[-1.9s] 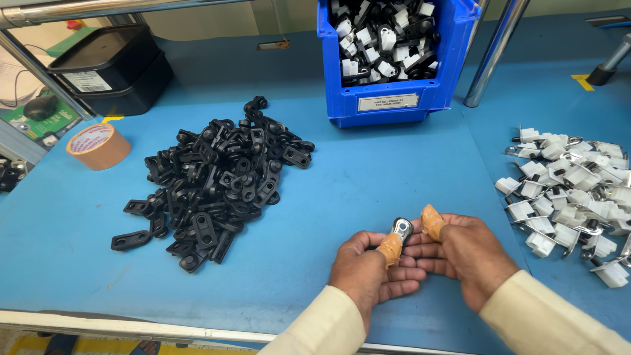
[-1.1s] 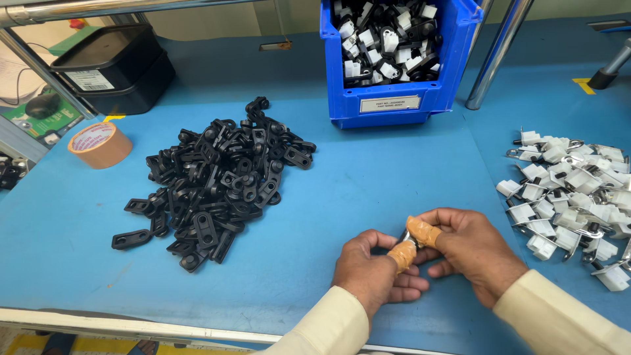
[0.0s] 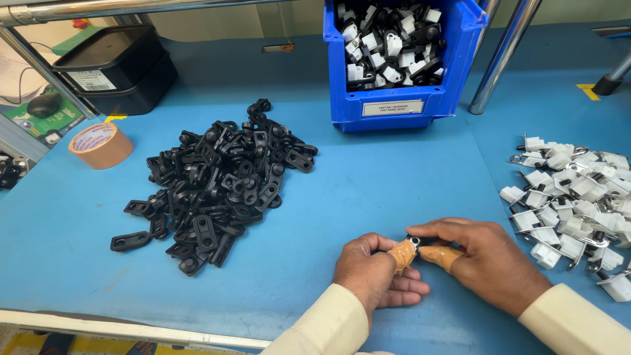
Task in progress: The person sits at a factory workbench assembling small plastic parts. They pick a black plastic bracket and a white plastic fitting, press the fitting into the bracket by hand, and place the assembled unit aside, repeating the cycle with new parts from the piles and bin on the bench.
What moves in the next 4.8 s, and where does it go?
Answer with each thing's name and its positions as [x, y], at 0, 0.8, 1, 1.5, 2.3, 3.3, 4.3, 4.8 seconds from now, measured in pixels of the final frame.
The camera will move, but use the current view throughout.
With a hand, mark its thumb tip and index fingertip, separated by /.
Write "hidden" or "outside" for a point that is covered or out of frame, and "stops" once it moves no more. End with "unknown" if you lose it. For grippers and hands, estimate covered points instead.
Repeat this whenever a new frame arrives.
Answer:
black bracket with white fitting assembled: [412, 245] [392, 234] [365, 77] hidden hidden hidden hidden hidden
black plastic bracket: hidden hidden hidden hidden [342, 226] [387, 267] [420, 256] [426, 259]
white plastic fitting with metal tab: [512, 194] [512, 194] [512, 194] [512, 194] [512, 194] [501, 182] [430, 239] [428, 244]
left hand: [399, 253]/[401, 252] [384, 247]/[376, 224] [368, 245]/[367, 236] [264, 194]/[257, 184] [332, 237]/[334, 228] [364, 268]/[367, 257] [404, 251]/[395, 247] [407, 259]/[401, 257]
right hand: [430, 254]/[414, 222] [407, 224]/[401, 223] [386, 73]/[388, 55] [380, 202]/[375, 195] [357, 225]/[348, 217] [491, 193]/[498, 179] [432, 248]/[431, 227] [438, 256]/[438, 226]

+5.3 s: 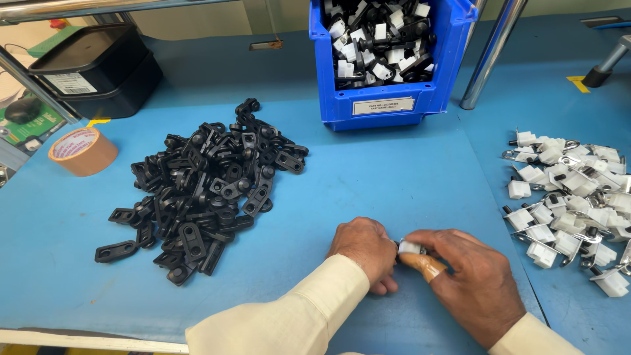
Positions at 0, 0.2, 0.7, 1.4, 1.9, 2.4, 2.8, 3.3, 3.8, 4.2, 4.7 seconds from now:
black plastic bracket: [405, 257] [405, 254] [408, 239] [436, 245] [433, 253] [417, 249] [407, 266] [393, 262] [370, 242] [371, 244] [385, 255]
white plastic fitting with metal tab: [409, 248] [406, 248] [413, 231] [427, 229] [426, 241] [421, 249] [402, 253] [388, 253] [369, 242] [373, 243] [389, 256]
left hand: [384, 249]/[391, 257] [388, 241]/[391, 253] [408, 264]/[410, 260] [411, 244]/[418, 243] [417, 259]/[428, 253] [415, 264]/[405, 255] [409, 279]/[400, 247] [391, 277]/[385, 246] [371, 259]/[364, 233] [375, 259]/[366, 240] [364, 262]/[370, 246]
right hand: [422, 262]/[411, 234] [417, 255]/[404, 229] [426, 239]/[413, 221] [433, 228]/[423, 217] [434, 230]/[423, 223] [435, 235]/[425, 235] [427, 239]/[419, 244] [403, 250]/[406, 258] [402, 266]/[386, 238] [409, 256]/[392, 245] [400, 249]/[392, 245]

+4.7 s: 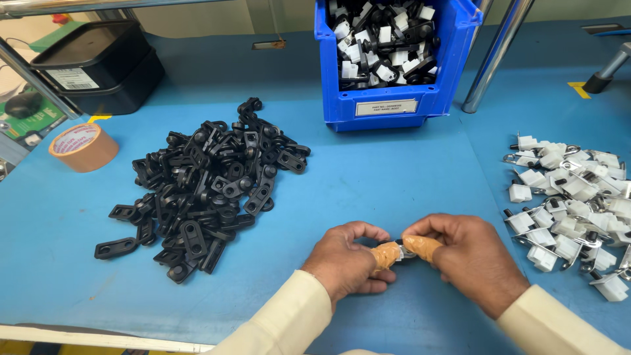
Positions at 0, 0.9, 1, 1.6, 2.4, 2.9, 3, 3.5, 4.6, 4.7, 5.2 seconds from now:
black plastic bracket: [402, 249] [396, 224] [394, 225] [394, 233] [402, 256] [406, 257] [411, 253] [405, 240] [397, 220] [393, 217] [404, 223]
white plastic fitting with metal tab: [404, 251] [396, 225] [394, 226] [396, 235] [403, 259] [410, 262] [413, 258] [407, 242] [399, 223] [393, 218] [403, 219]
left hand: [382, 255]/[387, 240] [390, 242]/[393, 235] [389, 243]/[389, 236] [384, 266]/[389, 237] [391, 285]/[396, 260] [409, 277]/[400, 260] [404, 274]/[400, 255] [394, 268]/[400, 247] [397, 241]/[396, 231] [393, 234]/[396, 226] [397, 247]/[388, 214]
right hand: [418, 243]/[408, 240] [421, 222]/[409, 230] [420, 219]/[408, 233] [416, 240]/[403, 237] [414, 226]/[407, 240] [418, 233]/[413, 239] [429, 232]/[414, 235] [424, 233]/[414, 232] [420, 239]/[407, 225] [417, 250]/[402, 235] [426, 214]/[417, 208]

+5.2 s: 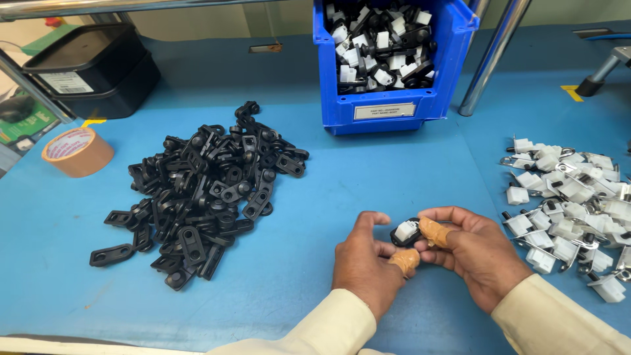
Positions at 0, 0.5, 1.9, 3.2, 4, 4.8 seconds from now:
black plastic bracket: [406, 235] [379, 127] hidden hidden hidden hidden
white plastic fitting with metal tab: [405, 231] [384, 124] hidden hidden hidden hidden
black plastic bracket: [258, 200] [258, 200] [258, 200] [272, 207] [330, 254] [348, 255]
white plastic fitting with metal tab: [529, 181] hidden [509, 177] hidden [499, 185] [388, 238]
white plastic fitting with black pin: [518, 196] [518, 196] [518, 196] [501, 190] [506, 194] [506, 194]
left hand: [400, 261]/[390, 227] [374, 257]/[368, 242] [316, 268]/[315, 263] [265, 227]/[260, 210] [304, 270]/[312, 256] [331, 256]/[328, 249]
right hand: [428, 226]/[419, 219] [407, 116]/[398, 117] [524, 190]/[511, 172] [507, 187]/[485, 176] [505, 190]/[501, 176] [382, 244]/[382, 218]

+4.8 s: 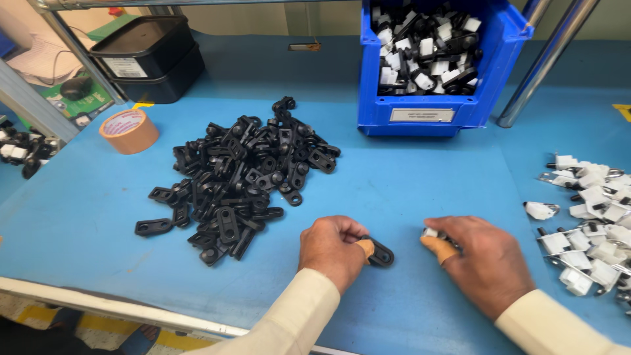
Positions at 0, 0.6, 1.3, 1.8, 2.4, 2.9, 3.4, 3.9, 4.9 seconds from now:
black plastic bracket: [377, 252] [413, 284] [428, 282] [432, 257] [438, 239] [454, 253] [430, 240] [400, 239] [402, 260]
white plastic fitting with metal tab: [432, 234] [442, 263] [428, 268] [428, 249] [446, 228] [455, 228] [428, 223] [402, 220] [404, 243]
left hand: [370, 246]/[367, 239] [400, 283]/[389, 259] [412, 278]/[402, 287] [405, 246]/[412, 246] [431, 253]/[427, 252] [441, 249]/[428, 253] [404, 228]/[410, 244] [383, 231]/[392, 239] [391, 271]/[390, 268]
right hand: [424, 239]/[426, 214] [446, 279]/[446, 249] [432, 281]/[435, 257] [438, 257]/[429, 234] [458, 237]/[440, 219] [456, 234]/[449, 224] [443, 232]/[431, 211] [399, 225]/[396, 214] [413, 246]/[401, 231]

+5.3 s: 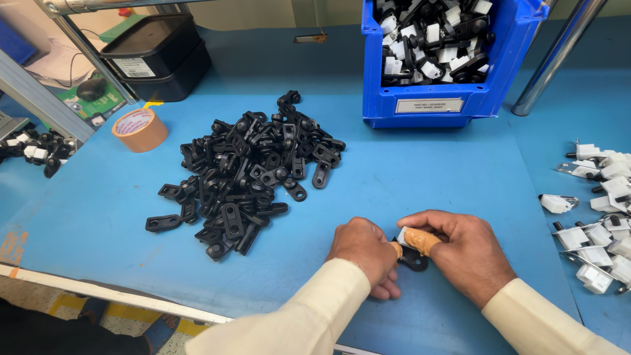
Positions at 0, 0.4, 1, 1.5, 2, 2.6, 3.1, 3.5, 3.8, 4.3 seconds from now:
black plastic bracket: [410, 257] [407, 259] [394, 252] [397, 254] [396, 249] [402, 252] [404, 252] [391, 245] [380, 246] [378, 243]
white plastic fitting with metal tab: [404, 236] [405, 241] [389, 235] [396, 236] [402, 238] [401, 234] [404, 246] [398, 246] [378, 237] [374, 235]
left hand: [397, 248]/[392, 261] [389, 254]/[380, 258] [374, 231]/[372, 243] [382, 245]/[373, 233] [385, 264]/[384, 263] [387, 242]/[392, 250] [388, 257]/[389, 249] [389, 264]/[386, 235] [380, 256]/[372, 226] [370, 255]/[372, 221]
right hand: [409, 234]/[401, 225] [406, 248]/[400, 222] [393, 240]/[384, 224] [389, 242]/[388, 230] [408, 241]/[405, 230] [405, 238]/[402, 221] [415, 229]/[411, 232] [410, 234]/[407, 235] [420, 243]/[401, 236] [396, 235]/[393, 238]

